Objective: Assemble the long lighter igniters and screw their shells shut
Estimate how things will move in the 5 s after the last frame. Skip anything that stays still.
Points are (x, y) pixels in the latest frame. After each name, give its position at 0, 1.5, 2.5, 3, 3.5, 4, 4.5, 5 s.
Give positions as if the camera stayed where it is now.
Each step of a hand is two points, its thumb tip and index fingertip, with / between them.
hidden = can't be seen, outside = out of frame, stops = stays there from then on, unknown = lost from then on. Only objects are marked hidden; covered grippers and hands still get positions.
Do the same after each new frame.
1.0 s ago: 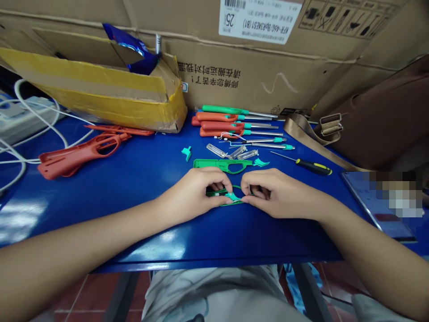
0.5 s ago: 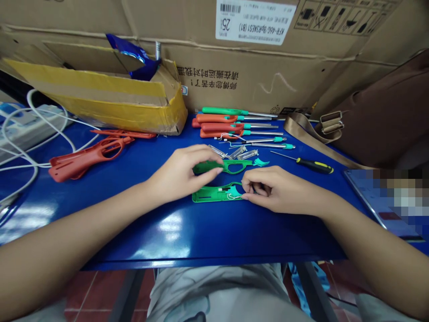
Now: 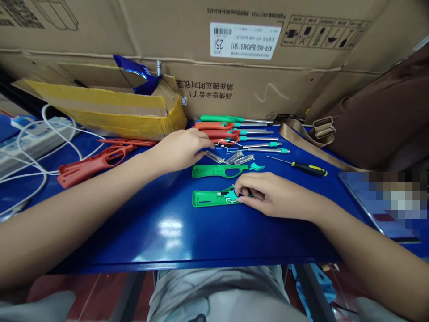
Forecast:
clear plastic gas tank: (214, 157) (217, 183) (214, 194) (213, 194) (213, 190) stops
left hand: (206, 152)/(212, 152) (218, 188)/(217, 186) (222, 197)/(224, 197) (218, 200)/(222, 198) (220, 194)/(223, 194) stops
right hand: (240, 200)/(241, 200) (242, 197)/(240, 201) (233, 199)/(236, 198) stops

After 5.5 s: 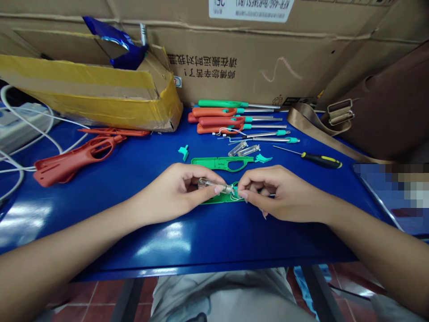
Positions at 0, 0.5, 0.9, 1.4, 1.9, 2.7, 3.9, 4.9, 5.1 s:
right hand: (240, 193)/(242, 201) (239, 193)/(241, 200) (239, 194)/(241, 201) (239, 195)/(241, 202) (240, 197)/(242, 205) (240, 197)/(242, 206) (237, 190)/(233, 197) (239, 188)/(236, 194) (241, 188)/(237, 195)

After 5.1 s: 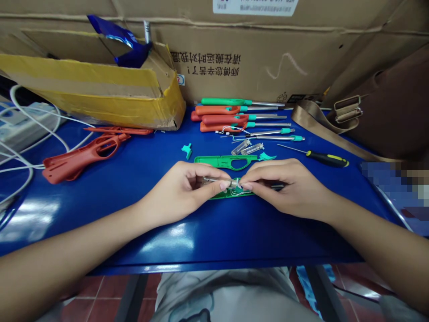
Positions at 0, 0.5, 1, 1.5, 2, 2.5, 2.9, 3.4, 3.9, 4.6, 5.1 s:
clear plastic gas tank: (219, 182) (220, 183) (219, 186) (212, 191) (211, 191) (210, 191) hidden hidden hidden hidden hidden
left hand: (234, 186)/(238, 184) (234, 188)/(238, 186) (229, 189)/(233, 187) (216, 197)/(227, 191) (219, 195)/(222, 191) (216, 195)/(222, 193) (225, 198)/(238, 195) (226, 199)/(236, 200) (226, 199)/(239, 200) (230, 204)/(235, 202) (228, 205)/(239, 202)
right hand: (245, 186)/(241, 194) (244, 186)/(240, 192) (245, 188)/(239, 193) (245, 188)/(238, 190) (246, 192)/(235, 184) (250, 191)/(238, 186) (249, 190)/(237, 188) (250, 195)/(235, 191) (250, 196)/(235, 193) (247, 200)/(235, 195) (246, 197)/(235, 193)

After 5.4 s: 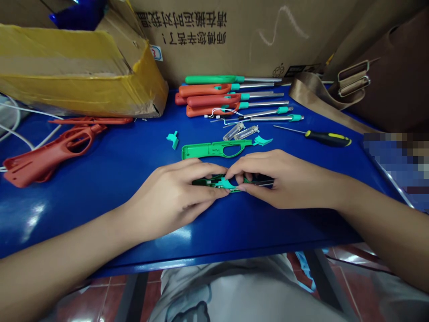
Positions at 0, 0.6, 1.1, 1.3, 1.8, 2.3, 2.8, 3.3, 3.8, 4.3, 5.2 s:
right hand: (242, 187)/(227, 184) (242, 188)/(226, 185) (242, 190)/(226, 188) (242, 190)/(227, 187) (240, 188)/(226, 186) (238, 187)/(228, 186) (237, 189)/(228, 185) (236, 190)/(228, 188) (242, 189)/(230, 191) (240, 187)/(231, 188) (244, 185)/(235, 191)

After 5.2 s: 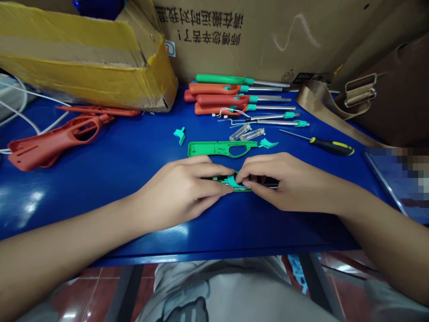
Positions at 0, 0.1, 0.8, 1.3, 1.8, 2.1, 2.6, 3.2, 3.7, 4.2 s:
left hand: (225, 192)/(235, 192) (224, 192)/(234, 192) (219, 189)/(229, 186) (219, 188)/(229, 188) (220, 186)/(229, 186) (220, 187)/(229, 187) (221, 186)/(226, 188) stops
right hand: (248, 184)/(239, 190) (249, 185)/(239, 189) (250, 191)/(240, 188) (250, 199)/(237, 189) (251, 196)/(240, 187) (253, 194)/(242, 192) (251, 193)/(234, 189) (249, 191)/(238, 192) (251, 197)/(234, 190) (254, 198)/(237, 194)

